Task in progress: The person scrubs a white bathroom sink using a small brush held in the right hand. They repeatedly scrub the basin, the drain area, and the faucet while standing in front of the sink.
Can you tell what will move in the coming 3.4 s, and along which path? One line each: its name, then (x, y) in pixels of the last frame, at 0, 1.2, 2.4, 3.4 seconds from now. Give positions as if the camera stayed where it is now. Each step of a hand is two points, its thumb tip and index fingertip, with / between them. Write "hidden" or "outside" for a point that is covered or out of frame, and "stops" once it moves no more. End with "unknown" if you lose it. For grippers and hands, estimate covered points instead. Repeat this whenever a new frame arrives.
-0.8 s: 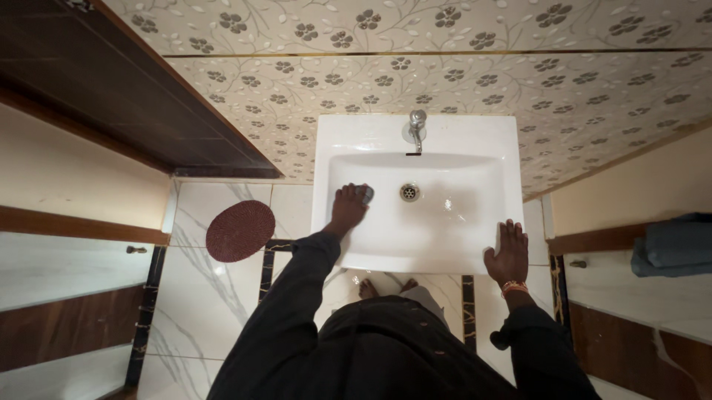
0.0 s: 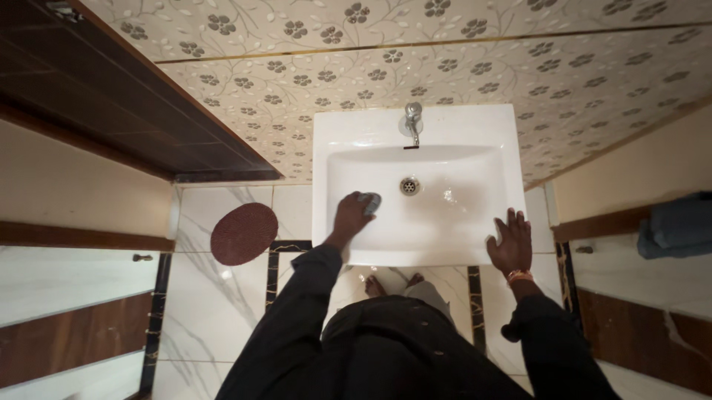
small grey-blue scrubber: (370, 202) (424, 223) (360, 177) (364, 114)
left hand: (373, 219)/(370, 197) (424, 235)/(425, 221) (363, 193)/(360, 170) (367, 129)/(378, 113)

